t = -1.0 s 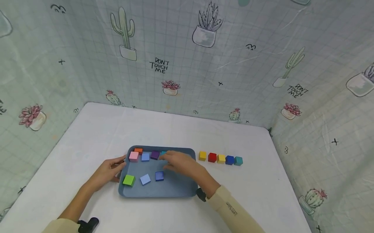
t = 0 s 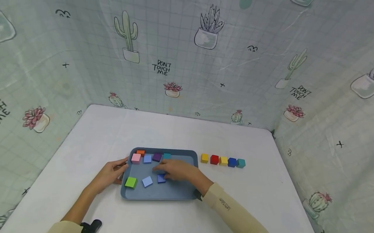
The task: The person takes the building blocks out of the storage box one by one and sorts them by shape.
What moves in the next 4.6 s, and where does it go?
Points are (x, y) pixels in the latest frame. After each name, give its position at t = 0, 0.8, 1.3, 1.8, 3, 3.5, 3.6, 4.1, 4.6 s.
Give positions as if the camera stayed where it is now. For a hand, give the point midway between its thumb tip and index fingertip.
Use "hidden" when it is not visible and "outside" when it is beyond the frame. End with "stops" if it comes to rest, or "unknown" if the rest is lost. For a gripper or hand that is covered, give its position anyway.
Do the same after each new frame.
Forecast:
dark blue cube block: (161, 179) (161, 179) (162, 180) (162, 176) (180, 161) (191, 163) (192, 163) (203, 162) (206, 171)
right hand: (157, 176) (158, 177) (158, 180) (162, 177) (180, 163) (191, 166) (193, 166) (204, 165) (206, 174)

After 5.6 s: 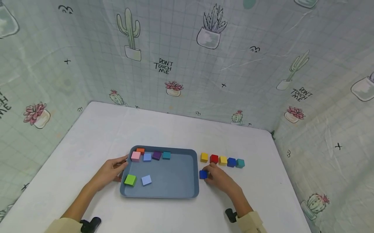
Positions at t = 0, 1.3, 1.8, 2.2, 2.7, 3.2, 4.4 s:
right hand: (203, 177) (203, 171) (198, 168) (193, 168) (187, 169) (180, 169) (160, 177)

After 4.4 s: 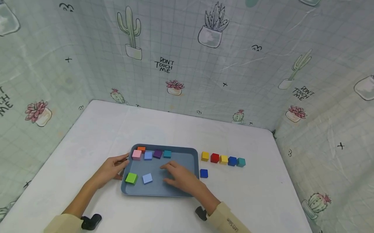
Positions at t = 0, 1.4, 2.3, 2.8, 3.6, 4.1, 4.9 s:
light blue cube block: (147, 179) (147, 179) (149, 179) (149, 179) (160, 174) (172, 171) (192, 164)
right hand: (161, 176) (148, 180) (149, 182) (149, 181) (160, 175) (173, 172) (193, 166)

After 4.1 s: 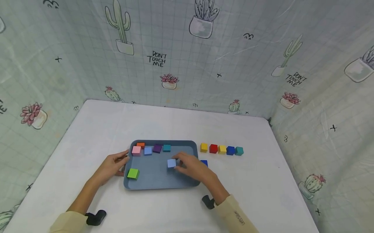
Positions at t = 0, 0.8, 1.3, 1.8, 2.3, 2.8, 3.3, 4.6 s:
light blue cube block: (171, 164) (190, 156) (200, 157) (208, 159) (211, 161) (214, 163) stops
right hand: (172, 165) (192, 158) (200, 159) (208, 161) (212, 163) (214, 165) (213, 164) (191, 153)

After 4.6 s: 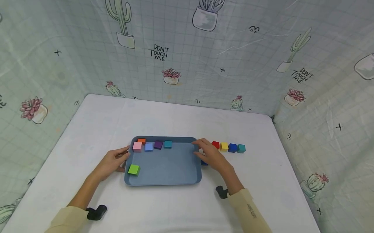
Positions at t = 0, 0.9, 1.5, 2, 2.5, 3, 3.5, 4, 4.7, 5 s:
right hand: (192, 150) (174, 145) (169, 144) (166, 145) (163, 146) (162, 146) (161, 146) (165, 146) (166, 150) (167, 152)

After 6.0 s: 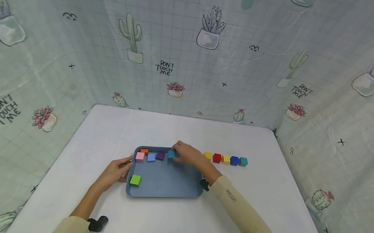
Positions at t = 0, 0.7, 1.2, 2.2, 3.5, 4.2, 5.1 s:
teal cube block: (171, 155) (179, 153) (188, 155) (205, 160) (226, 170) (226, 172) (225, 174)
right hand: (171, 156) (179, 155) (188, 157) (204, 162) (225, 171) (225, 174) (214, 163)

